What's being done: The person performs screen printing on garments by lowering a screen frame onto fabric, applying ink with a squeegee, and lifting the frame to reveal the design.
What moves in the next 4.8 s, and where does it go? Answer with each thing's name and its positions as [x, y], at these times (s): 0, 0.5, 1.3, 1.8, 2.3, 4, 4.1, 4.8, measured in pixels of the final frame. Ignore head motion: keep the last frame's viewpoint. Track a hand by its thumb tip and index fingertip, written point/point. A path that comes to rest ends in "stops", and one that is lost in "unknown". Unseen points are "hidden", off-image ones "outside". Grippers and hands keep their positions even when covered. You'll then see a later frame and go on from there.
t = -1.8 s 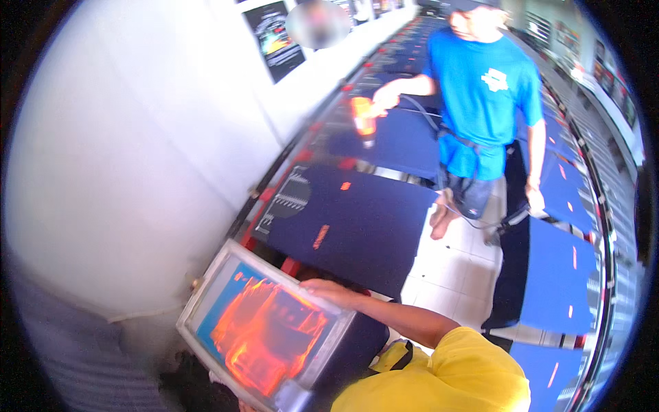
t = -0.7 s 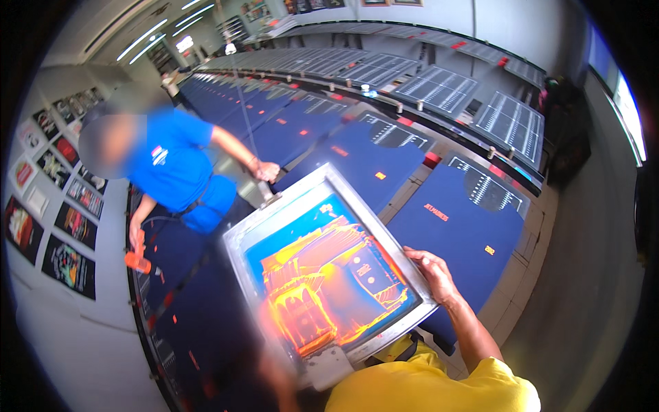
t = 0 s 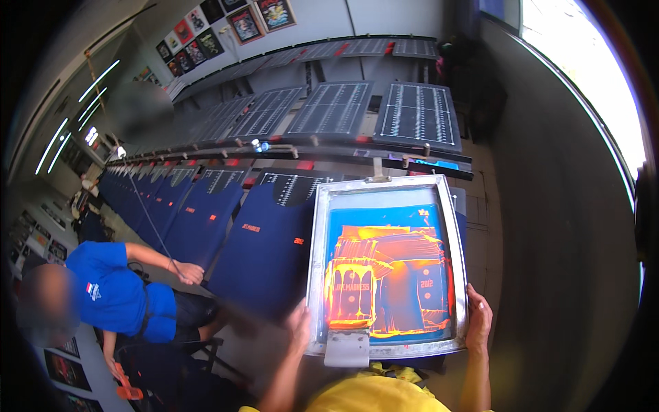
aluminium screen printing frame with orange ink: [388, 268] [403, 256] stops
small metal squeegee: [347, 348] [351, 317] [349, 316] [351, 317] [351, 317] [352, 305] [352, 308] [353, 300]
left hand: [306, 308]/[309, 297] [325, 267]/[329, 262] [325, 267]/[331, 264] [328, 270]/[327, 263] [304, 292]/[313, 288] [333, 316]/[337, 302] [335, 317]/[340, 303] [341, 304]/[350, 291]
right hand: [481, 302]/[468, 291] [482, 301]/[474, 289] [479, 302]/[472, 291] [469, 304]/[467, 293] [360, 342]/[369, 315] [371, 319]/[368, 302] [370, 322]/[366, 305] [371, 307]/[367, 293]

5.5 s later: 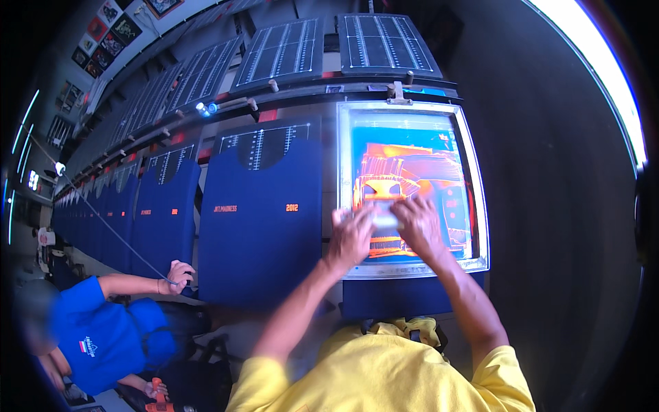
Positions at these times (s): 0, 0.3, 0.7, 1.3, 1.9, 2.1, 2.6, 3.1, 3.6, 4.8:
aluminium screen printing frame with orange ink: [412, 188] [412, 188] [412, 188] [409, 186] [329, 207] [282, 216] [266, 200] [258, 199] stops
small metal squeegee: [382, 214] [383, 265] [388, 268] [387, 268] [298, 296] [256, 296] [239, 271] [229, 270] [233, 269] [228, 202]
left hand: [372, 224]/[379, 210] [379, 282]/[381, 266] [361, 266]/[358, 247] [340, 226]/[334, 217] [253, 253]/[254, 238] [218, 254]/[223, 241] [200, 232]/[206, 224] [199, 229]/[207, 222] [203, 230]/[207, 222] [233, 278]/[244, 289]
right hand: [401, 222]/[394, 210] [396, 279]/[394, 257] [431, 254]/[439, 233] [494, 214]/[485, 204] [445, 248]/[433, 227] [391, 252]/[383, 232] unknown

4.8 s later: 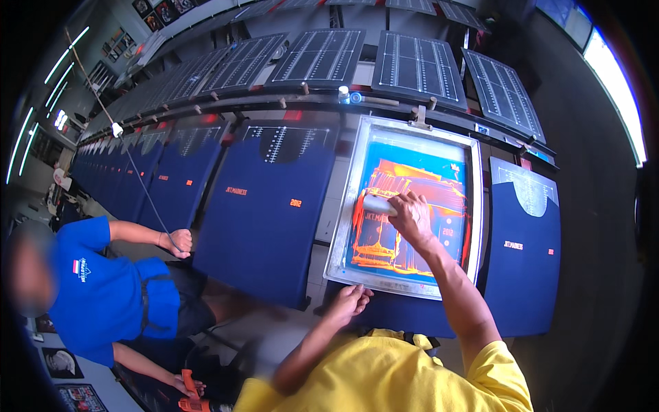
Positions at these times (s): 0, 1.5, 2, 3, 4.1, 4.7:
aluminium screen printing frame with orange ink: [410, 206] [411, 210] [411, 210] [411, 210] [415, 207] [423, 208]
small metal squeegee: [381, 205] [379, 219] [377, 235] [387, 207] [365, 279] [371, 285]
left hand: [362, 284]/[370, 296] [367, 223]/[376, 214] [362, 241]/[372, 228] [372, 208]/[379, 202] [322, 230]/[323, 222] [319, 230]/[322, 220]
right hand: [392, 214]/[391, 205] [391, 231]/[389, 218] [391, 244]/[387, 231] [400, 216]/[396, 206] [468, 258]/[474, 248] [479, 267]/[473, 251]

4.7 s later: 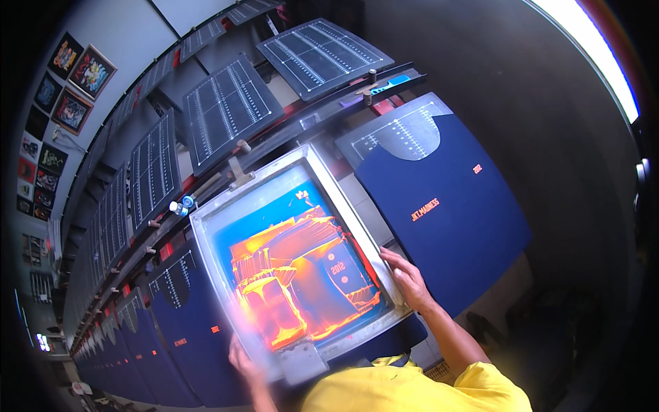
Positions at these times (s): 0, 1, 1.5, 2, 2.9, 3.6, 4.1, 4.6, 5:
aluminium screen printing frame with orange ink: [299, 263] [200, 327] [202, 334] [206, 342] [192, 333] [187, 328] [189, 325] [187, 328] [185, 331]
small metal squeegee: [302, 363] outside outside outside [211, 378] [209, 373] [212, 369] [214, 370] [207, 377]
left hand: [240, 341]/[238, 328] outside/[195, 405] outside/[203, 410] outside/[200, 399] [172, 353]/[181, 347] [172, 347]/[183, 353] [176, 346]/[185, 345] [171, 356]/[173, 349] [201, 387]/[210, 383]
right hand: [394, 272]/[380, 256] [274, 372]/[252, 350] [270, 376]/[250, 358] [270, 373]/[256, 356] [244, 343]/[239, 329] [240, 335]/[241, 319] [243, 332]/[243, 316] [249, 325]/[246, 312] [227, 384]/[214, 371]

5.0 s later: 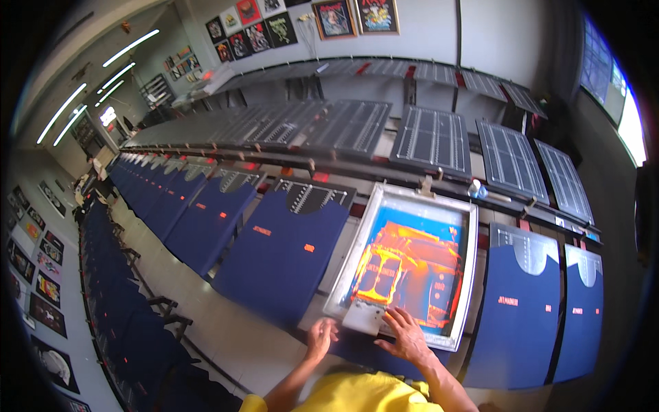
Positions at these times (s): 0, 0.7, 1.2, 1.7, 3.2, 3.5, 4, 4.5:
small metal squeegee: [364, 317] [363, 315] [383, 277] [395, 247] [382, 268] [364, 316] [384, 262] [361, 318]
left hand: [327, 319]/[335, 322] [358, 328]/[365, 332] [365, 325]/[365, 333] [365, 326]/[364, 333] [365, 271]/[374, 264] [347, 319]/[357, 309] [369, 261]/[376, 256] [348, 326]/[355, 317]
right hand: [384, 338]/[388, 318] [374, 337]/[377, 318] [394, 290]/[394, 277] [402, 257]/[405, 250] [394, 281]/[393, 270] [378, 330]/[376, 312] [397, 274]/[396, 264] [360, 337]/[374, 315]

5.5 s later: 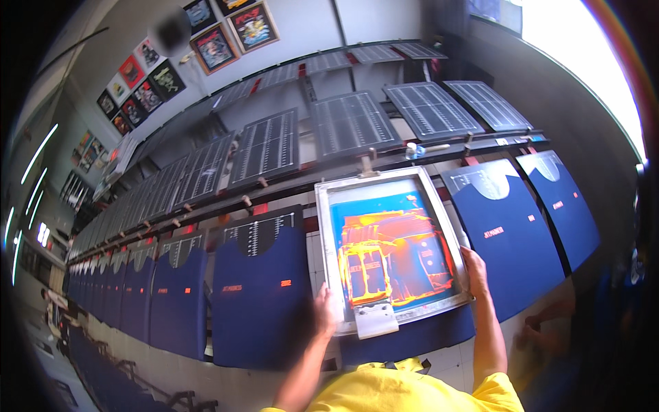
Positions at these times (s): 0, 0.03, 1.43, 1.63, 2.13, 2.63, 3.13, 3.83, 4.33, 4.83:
aluminium screen printing frame with orange ink: [390, 247] [390, 250] [255, 272] [256, 273] [256, 273] [248, 274] [246, 273] [233, 274] stops
small metal squeegee: [376, 319] [377, 320] [243, 326] [244, 327] [247, 328] [240, 325] [238, 276] [243, 299] [235, 329] [234, 284]
left hand: [327, 289]/[327, 282] [326, 288]/[326, 281] [214, 294]/[223, 295] [216, 296]/[224, 294] [217, 296]/[223, 293] [228, 339]/[236, 343] [249, 333]/[256, 341] [237, 337]/[250, 343] [226, 334]/[226, 322] [227, 293]/[227, 282]
right hand: [467, 254]/[460, 248] [470, 253]/[461, 247] [322, 287]/[325, 276] [323, 288]/[327, 277] [321, 292]/[326, 280] [253, 337]/[242, 321] [249, 284]/[241, 274] [250, 303]/[248, 294] [252, 336]/[242, 323] [246, 291]/[240, 284]

